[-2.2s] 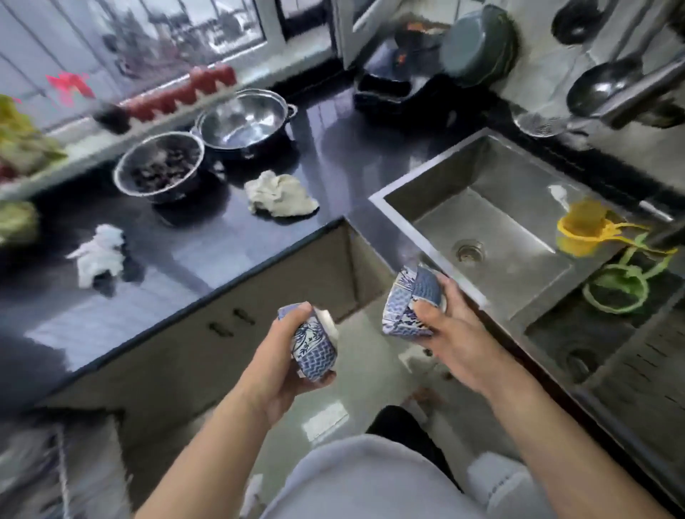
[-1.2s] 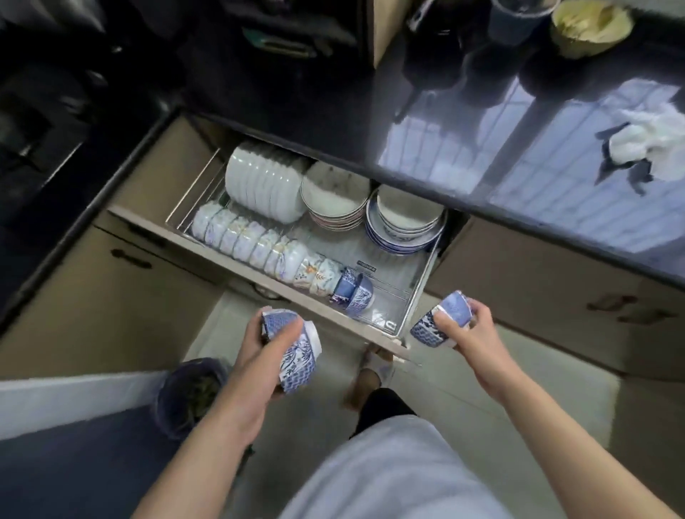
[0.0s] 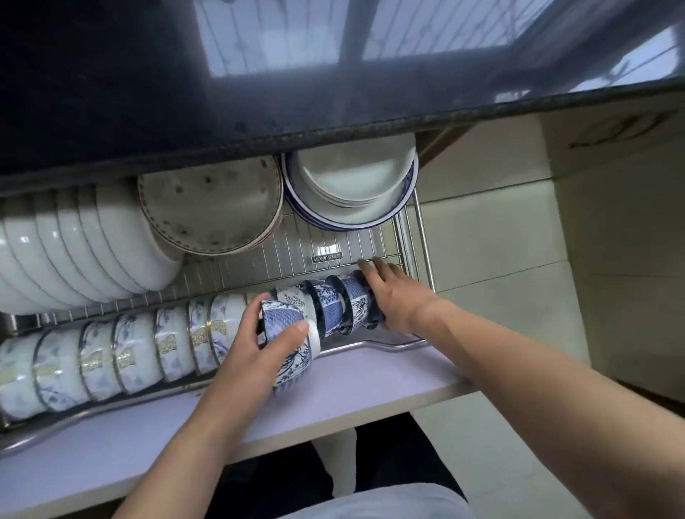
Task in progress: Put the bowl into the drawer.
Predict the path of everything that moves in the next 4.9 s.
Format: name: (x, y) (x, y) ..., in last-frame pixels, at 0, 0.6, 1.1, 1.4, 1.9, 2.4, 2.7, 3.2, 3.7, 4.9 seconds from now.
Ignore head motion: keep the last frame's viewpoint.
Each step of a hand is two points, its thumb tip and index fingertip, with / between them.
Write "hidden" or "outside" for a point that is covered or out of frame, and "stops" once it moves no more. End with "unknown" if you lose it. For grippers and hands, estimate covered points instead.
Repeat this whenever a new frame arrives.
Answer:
blue and white patterned bowl: (289, 338) (404, 334) (389, 292) (384, 298) (386, 299) (386, 299) (455, 298) (516, 288) (499, 286) (394, 306)
blue and white patterned bowl: (374, 300) (423, 289) (423, 289) (423, 289) (423, 289) (423, 289) (423, 289) (406, 300) (423, 296) (304, 334)
left hand: (309, 315)/(276, 278) (413, 293)/(381, 273) (336, 321)/(323, 297) (331, 325)/(322, 301) (332, 330)/(327, 307) (335, 333)/(330, 312) (375, 315)/(366, 288) (383, 330)/(377, 273) (404, 335)/(379, 263) (330, 351)/(277, 284)
right hand: (383, 320)/(361, 256) (381, 383)/(378, 278) (386, 321)/(385, 259) (387, 332)/(379, 266) (392, 324)/(370, 266) (395, 318)/(375, 268) (432, 337)/(446, 247) (481, 330)/(512, 249) (467, 335)/(494, 243) (393, 313)/(384, 269)

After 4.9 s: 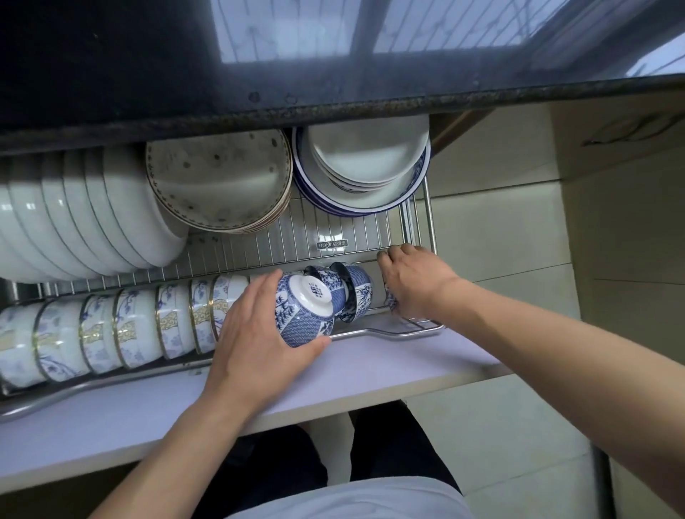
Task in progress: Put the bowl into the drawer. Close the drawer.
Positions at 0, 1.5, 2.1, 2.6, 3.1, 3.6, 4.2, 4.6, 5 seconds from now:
blue and white patterned bowl: (394, 294) (407, 263) (404, 271) (402, 277) hidden hidden (403, 297) stops
blue and white patterned bowl: (303, 310) (400, 311) (387, 291) (346, 290) (362, 290) (375, 293) (390, 297) stops
beige drawer with wire dish rack: (214, 316) (214, 316) (214, 316) (214, 316) (214, 316) (214, 316) (217, 317) (197, 364) (208, 348)
left hand: (328, 336)/(276, 266) (391, 285)/(374, 245) (345, 313)/(332, 258) (343, 315)/(332, 263) (344, 314)/(332, 262) (366, 305)/(348, 259) (234, 393)/(235, 363) (163, 499)/(171, 489) (158, 469)/(178, 448)
right hand: (393, 302)/(385, 258) (390, 359)/(387, 259) (377, 338)/(373, 248) (344, 322)/(343, 251) (361, 319)/(358, 257) (371, 317)/(364, 256) (443, 333)/(441, 321) (466, 412)/(463, 423) (475, 405)/(457, 392)

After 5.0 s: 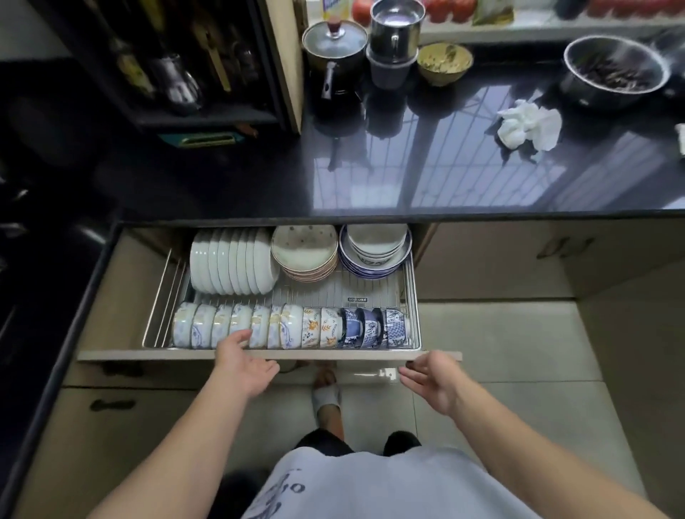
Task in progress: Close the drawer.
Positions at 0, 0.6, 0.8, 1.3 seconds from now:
beige drawer with wire dish rack: (278, 323) (278, 273) (279, 258) (277, 250)
left hand: (258, 333)/(256, 356) (271, 263)/(264, 279) (272, 242)/(270, 261) (266, 205)/(274, 224)
right hand: (418, 369)/(408, 363) (391, 278)/(391, 284) (384, 250)/(389, 261) (389, 208)/(386, 215)

